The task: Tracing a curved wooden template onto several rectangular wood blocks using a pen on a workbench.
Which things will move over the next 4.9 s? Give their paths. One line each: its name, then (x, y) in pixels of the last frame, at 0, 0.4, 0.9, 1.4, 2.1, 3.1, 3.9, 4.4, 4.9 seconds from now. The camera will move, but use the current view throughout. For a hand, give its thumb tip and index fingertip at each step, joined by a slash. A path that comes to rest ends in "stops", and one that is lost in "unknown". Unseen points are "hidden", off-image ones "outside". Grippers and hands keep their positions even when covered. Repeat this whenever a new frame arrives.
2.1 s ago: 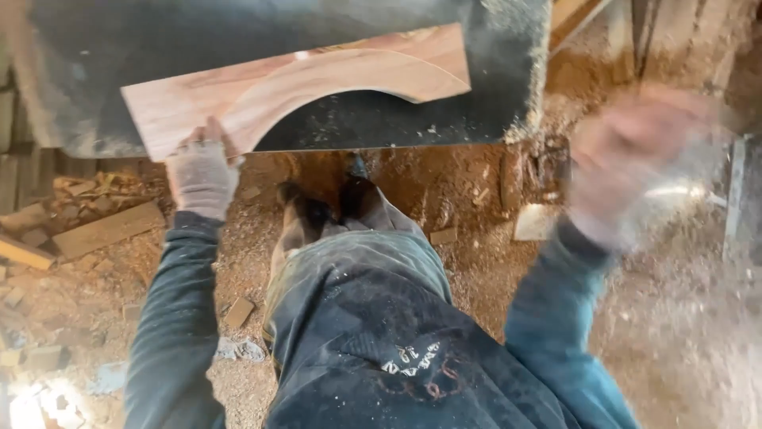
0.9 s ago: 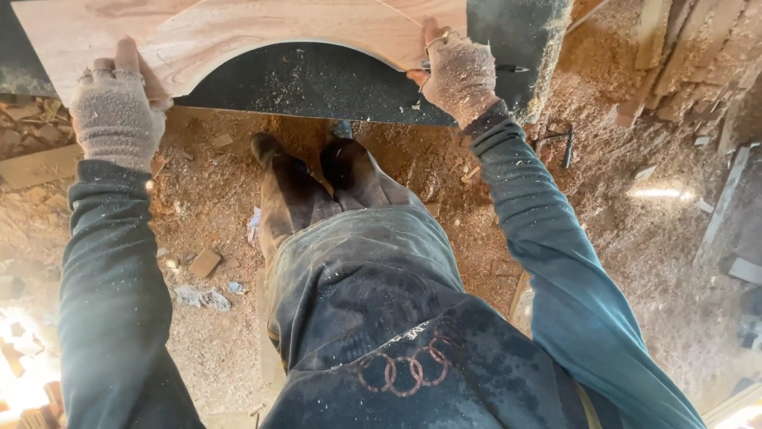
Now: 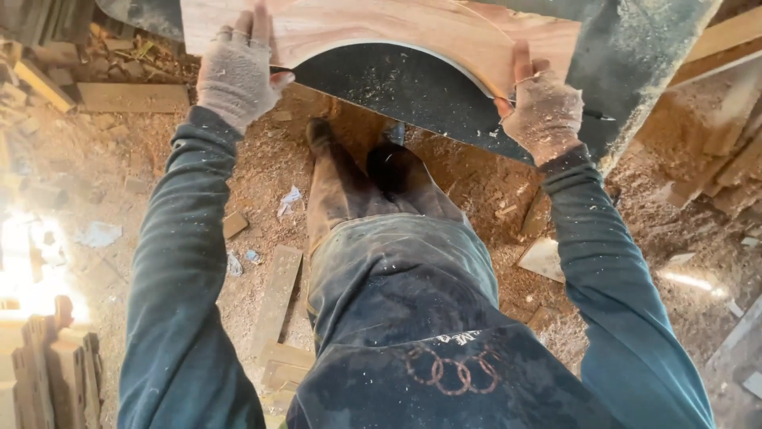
curved wooden template: (387, 21) (401, 24) (402, 28) (395, 24) (371, 20) (425, 22) (434, 23) (426, 20) (438, 24)
black pen: (560, 110) (560, 117) (556, 119) (554, 118) (543, 119) (559, 126) (555, 124) (553, 123) (579, 78)
left hand: (292, 76)/(258, 3) (294, 66)/outside (289, 64)/(258, 3) (288, 67)/(262, 0) (243, 94)/(213, 67) (397, 39)/(418, 22) (306, 55)/outside (303, 55)/outside (314, 65)/(311, 2)
right hand: (495, 103)/(521, 39) (499, 95)/(542, 45) (496, 98)/(542, 50) (494, 98)/(537, 56) (494, 99)/(538, 57) (495, 102)/(542, 57) (496, 100)/(545, 52) (498, 101)/(544, 56) (534, 105)/(593, 57)

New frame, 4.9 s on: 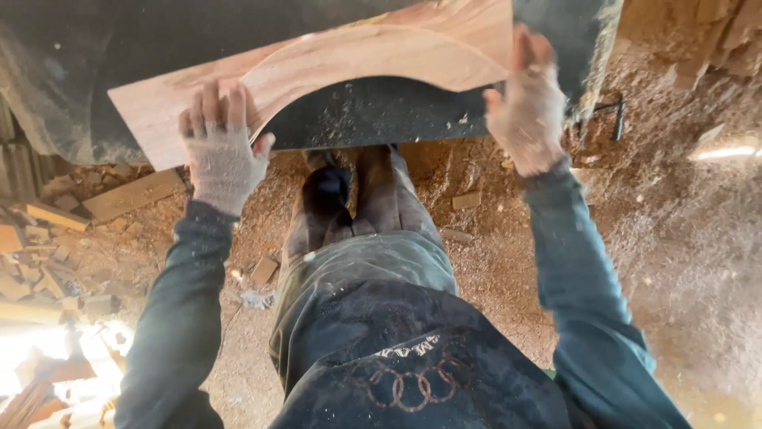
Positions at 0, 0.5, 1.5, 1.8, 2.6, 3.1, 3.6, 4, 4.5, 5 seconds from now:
curved wooden template: (363, 52) (358, 54) (326, 65) (343, 61) (355, 62) (343, 56) (350, 57) (342, 52) (333, 49) (347, 45)
black pen: (519, 53) outside outside (521, 9) (577, 51) (424, 18) (543, 5) outside outside (535, 33)
left hand: (267, 137)/(239, 90) (361, 80)/(305, 47) (365, 77)/(313, 73) (364, 81)/(307, 65) (363, 76)/(306, 65) (363, 74)/(305, 60) (363, 75)/(303, 62) (367, 70)/(305, 55) (367, 69)/(309, 56) (373, 61)/(310, 51)
right hand: (486, 90)/(525, 28) outside outside (507, 9)/(498, 11) (559, 48)/(566, 64) (423, 29)/(440, 31) (522, 4)/(511, 15) (460, 1)/(476, 15) outside (524, 28)/(512, 36)

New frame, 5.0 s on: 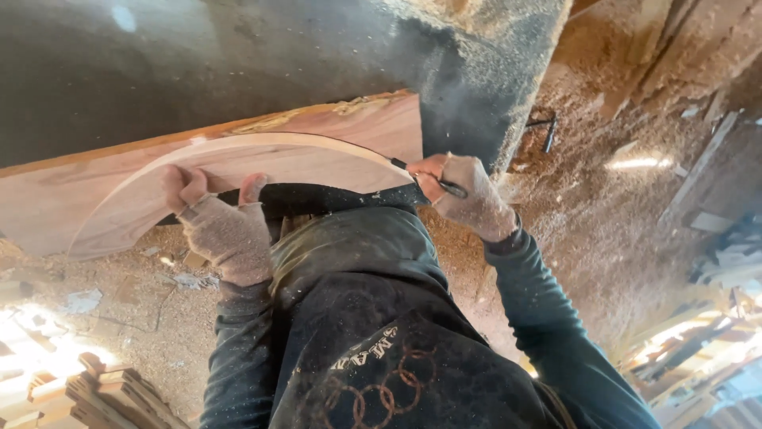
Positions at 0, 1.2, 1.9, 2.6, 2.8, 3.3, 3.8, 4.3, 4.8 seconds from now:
curved wooden template: (244, 160) (259, 158) (187, 175) (171, 182) (167, 183) (168, 189) (182, 179) (192, 176) (208, 178)
black pen: (429, 178) (463, 186) (129, 149) (145, 157) (154, 156) (89, 190) (71, 186) (11, 227) (17, 257)
left hand: (274, 175)/(201, 170) (261, 173)/(205, 174) (262, 176)/(203, 177) (263, 173)/(203, 175) (261, 171)/(195, 173) (263, 171)/(194, 174) (260, 166)/(198, 174) (236, 166)/(217, 171) (243, 167)/(229, 167)
right hand: (419, 173)/(409, 174) (449, 185)/(442, 172) (114, 164)/(126, 162) (145, 165)/(151, 168) (147, 169)/(150, 167) (94, 200)/(110, 189) (71, 198)/(76, 200) (20, 241)/(23, 243) (16, 262)/(24, 261)

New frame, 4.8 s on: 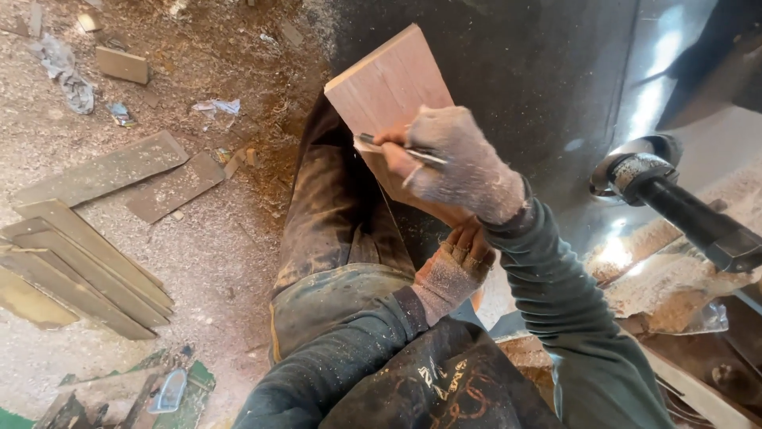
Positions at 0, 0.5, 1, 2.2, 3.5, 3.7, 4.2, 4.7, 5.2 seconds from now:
curved wooden template: (443, 209) (441, 198) (434, 189) (462, 197) (480, 224) (567, 322) (459, 406) (323, 380) (353, 337)
black pen: (404, 150) (466, 173) (478, 175) (545, 239) (520, 296) (545, 415) hidden hidden hidden
left hand: (490, 252)/(491, 247) (488, 250)/(491, 244) (486, 255)/(478, 237) (494, 260)/(485, 230) (394, 229)/(396, 209) (268, 152)/(244, 123) outside (348, 319)/(357, 291) outside
right hand: (393, 147)/(399, 156) (445, 167)/(451, 174) (470, 167)/(463, 177) (535, 233)/(530, 224) (482, 300)/(516, 299) (515, 387)/(544, 403) (434, 378)/(415, 362) (298, 355)/(296, 336) (309, 341)/(324, 328)

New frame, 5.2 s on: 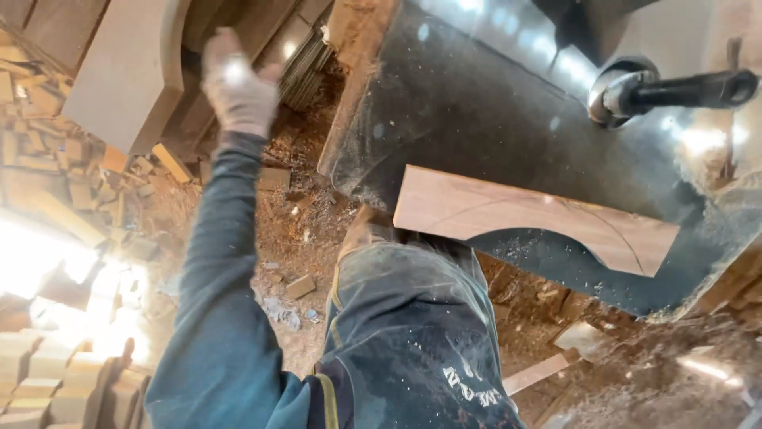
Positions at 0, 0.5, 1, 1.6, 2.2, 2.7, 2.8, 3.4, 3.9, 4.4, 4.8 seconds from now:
curved wooden template: (548, 368) (581, 398) (572, 411) (687, 391) outside (715, 232) (665, 214) (554, 207) (578, 218) (569, 218) (565, 217)
black pen: hidden hidden hidden hidden (738, 413) (761, 345) (743, 319) (748, 285) (658, 256) stops
pale wood block with arched cutout: (129, 57) (316, 82) (493, 105) (569, 235) (548, 231) (552, 216) (543, 214) stops
right hand: (513, 390)/(520, 375) outside/(526, 416) (526, 407)/(526, 421) (616, 397)/(609, 400) (721, 398)/(733, 395) (719, 336)/(759, 327) (701, 310)/(743, 295) (708, 280)/(722, 263) (617, 266)/(660, 247) (614, 263)/(656, 248) (616, 265)/(655, 252)

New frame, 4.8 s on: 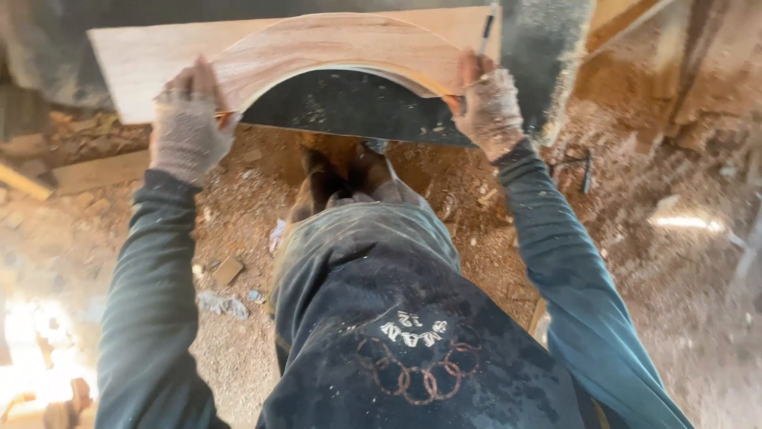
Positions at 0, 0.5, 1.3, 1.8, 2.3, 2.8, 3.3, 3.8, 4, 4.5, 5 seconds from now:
left hand: (232, 113)/(198, 55) (240, 114)/(201, 55) (236, 110)/(202, 59) (233, 109)/(201, 60) (238, 108)/(202, 61) (217, 116)/(183, 71) (213, 114)/(184, 75) (242, 108)/(196, 66) (240, 111)/(201, 70) (238, 109)/(200, 71) (255, 99)/(204, 52)

